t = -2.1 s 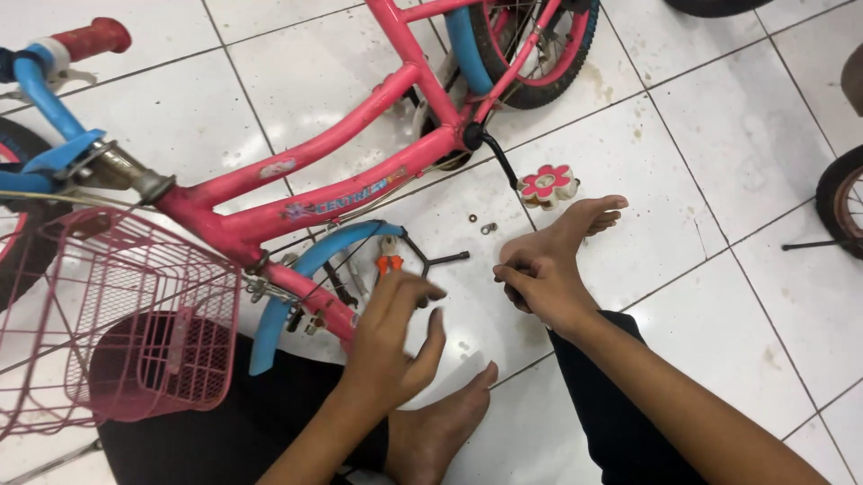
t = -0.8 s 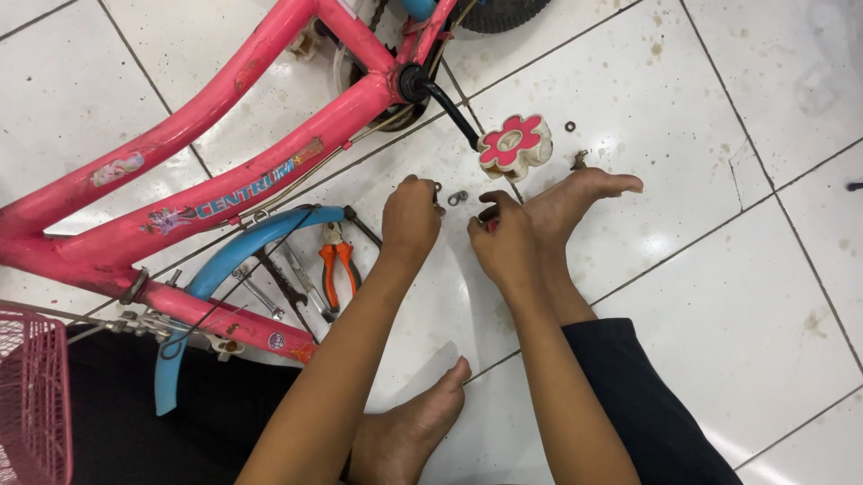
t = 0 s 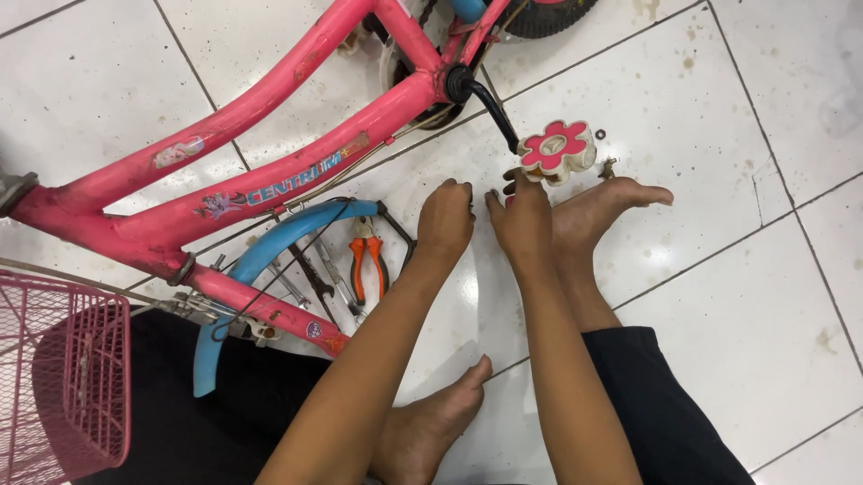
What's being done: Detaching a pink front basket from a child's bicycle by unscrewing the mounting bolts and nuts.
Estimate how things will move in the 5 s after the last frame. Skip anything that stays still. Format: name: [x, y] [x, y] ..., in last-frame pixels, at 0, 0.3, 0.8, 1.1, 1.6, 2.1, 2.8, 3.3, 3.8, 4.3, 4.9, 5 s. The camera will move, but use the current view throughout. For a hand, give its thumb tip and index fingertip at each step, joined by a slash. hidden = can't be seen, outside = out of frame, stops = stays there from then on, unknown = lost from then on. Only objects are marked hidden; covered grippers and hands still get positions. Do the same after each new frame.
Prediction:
pink wire basket: [61, 377] [61, 377] [61, 377] [61, 377] [101, 359] [175, 365] [201, 355] [188, 362] [250, 347] [168, 398] [267, 320] [263, 324]
pink and blue child's bicycle: [303, 135] [303, 135] [303, 135] [303, 135] [414, 78] [440, 81] outside [501, 22] stops
short red-handled screwdriver: [524, 233] [525, 234] [421, 256] hidden hidden hidden hidden outside [79, 290] [103, 297] [87, 311] [82, 306]
left hand: [463, 215]/[464, 198] [460, 222]/[464, 194] [400, 412]/[379, 323] outside outside outside [28, 255]/[48, 272] [40, 280]/[67, 292] [58, 289]/[73, 292] outside [148, 272]/[162, 194] [144, 270]/[143, 191]
right hand: [491, 196]/[506, 182] [505, 222]/[510, 215] [417, 279]/[387, 247] [221, 363]/[217, 316] [39, 325]/[145, 243] [163, 268]/[187, 195] [85, 238]/[156, 135] [3, 366]/outside [99, 329]/[92, 289] [120, 332]/[118, 290] [103, 348]/[97, 301] [99, 344]/[99, 300]

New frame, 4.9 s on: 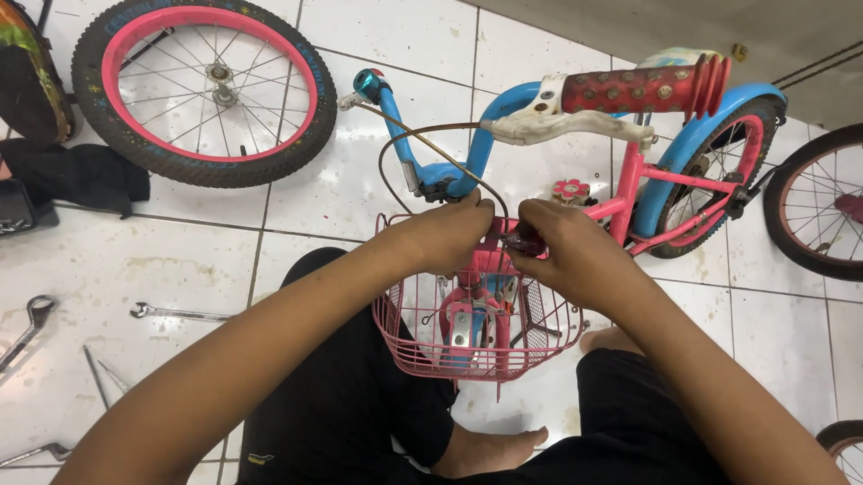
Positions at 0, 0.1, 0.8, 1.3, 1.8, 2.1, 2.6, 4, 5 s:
short red-handled screwdriver: [520, 241] [520, 239] [513, 236] [509, 234] [501, 257] [502, 245] [499, 234] hidden [500, 239]
left hand: [456, 243]/[482, 213] [456, 241]/[479, 207] [468, 246]/[488, 223] [467, 245]/[490, 223] [468, 243]/[488, 226] stops
right hand: [509, 259]/[530, 239] [509, 257]/[531, 239] [507, 257]/[504, 233] [487, 245]/[510, 239] [477, 261]/[487, 280] [492, 249]/[505, 276] [491, 239]/[503, 260] [479, 258]/[497, 266] [481, 246]/[491, 265]

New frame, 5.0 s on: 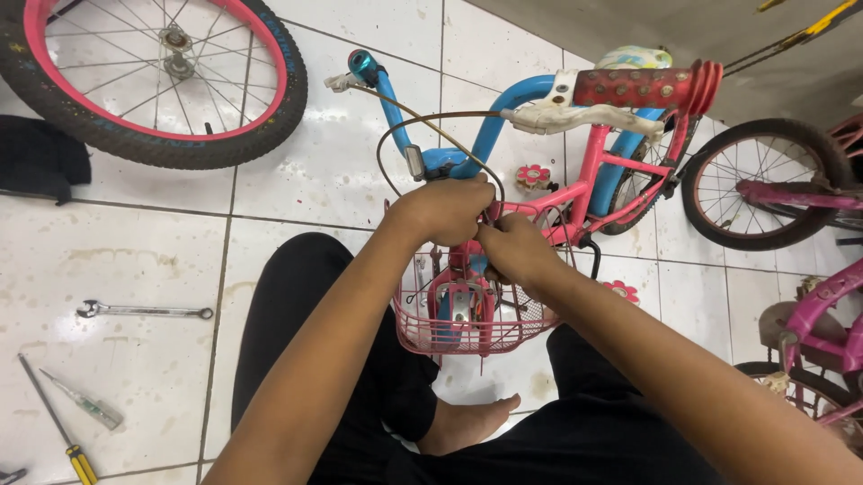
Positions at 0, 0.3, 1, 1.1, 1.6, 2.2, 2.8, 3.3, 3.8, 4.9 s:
left hand: [459, 220]/[478, 215] [458, 223]/[475, 217] [462, 224]/[478, 214] [461, 224]/[478, 214] [458, 223]/[477, 217] [457, 222]/[473, 216] [455, 224]/[471, 215] [451, 223]/[471, 212] [447, 220]/[470, 208] [442, 215]/[469, 205]
right hand: [474, 229]/[480, 248] [464, 231]/[483, 254] [475, 231]/[489, 251] [474, 230]/[484, 246] [470, 234]/[478, 244] [480, 242]/[497, 259] [478, 227]/[502, 239] [499, 250]/[511, 241] [495, 246]/[502, 241] [486, 237]/[496, 237]

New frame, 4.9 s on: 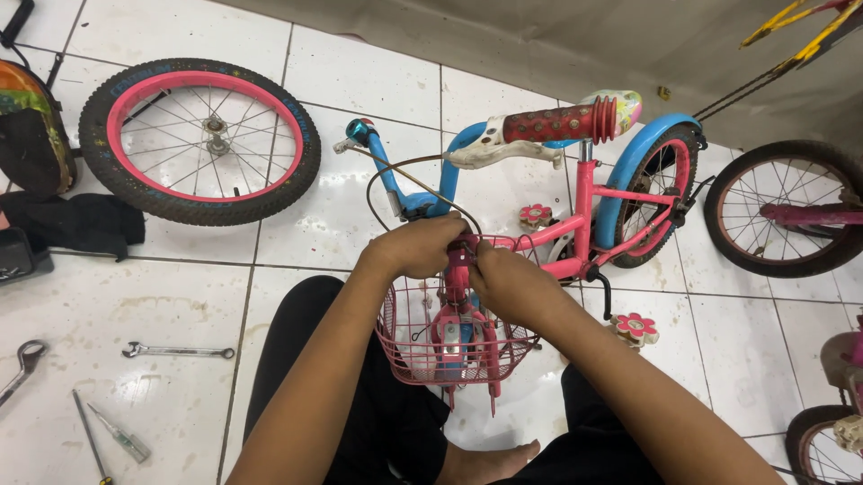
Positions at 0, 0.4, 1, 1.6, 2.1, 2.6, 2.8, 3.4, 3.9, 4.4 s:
right hand: [471, 270]/[485, 270] [464, 273]/[479, 271] [464, 263]/[480, 271] [471, 257]/[477, 263] [470, 265]/[484, 264] [471, 262]/[473, 257] [470, 260]/[476, 254] [463, 259]/[468, 246] [481, 264]/[470, 252] [470, 278]/[464, 257]

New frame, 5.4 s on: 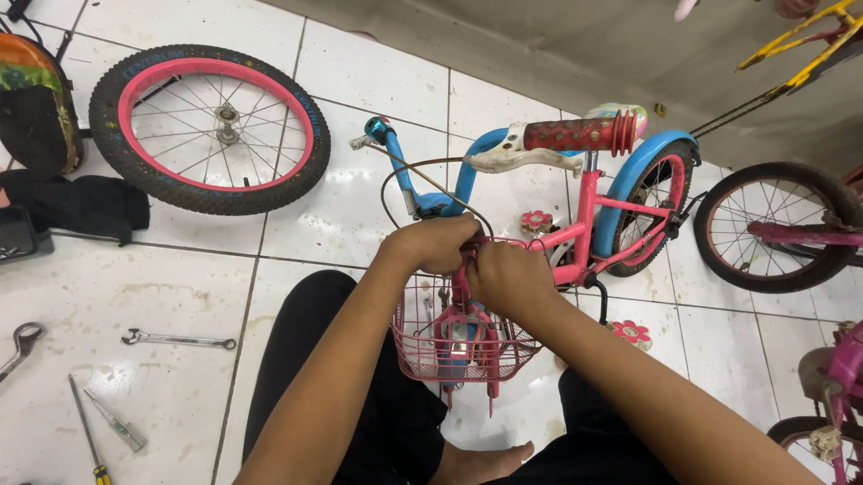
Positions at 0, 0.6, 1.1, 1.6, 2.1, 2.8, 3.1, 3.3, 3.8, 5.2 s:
short red-handled screwdriver: hidden hidden hidden hidden [480, 255] [475, 254] [479, 263] [477, 258] [483, 268] [501, 261]
right hand: [467, 262]/[493, 271] [474, 276]/[489, 254] [494, 269]/[492, 254] [484, 272]/[485, 254] [500, 275]/[491, 269] [472, 268]/[476, 237] [458, 297]/[471, 263] [483, 300]/[473, 276] [465, 295]/[467, 275] [489, 268]/[490, 245]

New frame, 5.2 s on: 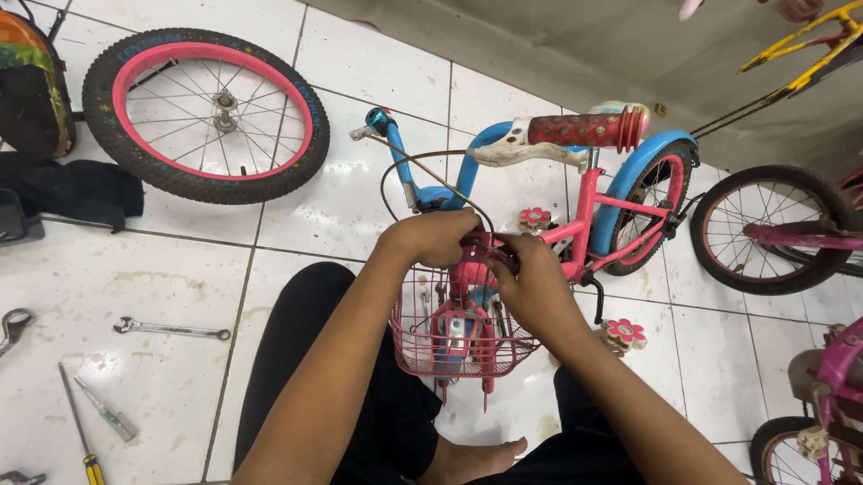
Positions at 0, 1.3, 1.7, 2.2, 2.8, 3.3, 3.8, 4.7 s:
right hand: [490, 264]/[491, 241] [474, 267]/[472, 262] [466, 274]/[487, 250] [476, 295]/[494, 268] [492, 290]/[494, 267] [491, 277]/[491, 256] [476, 274]/[501, 236] [479, 278]/[488, 259]

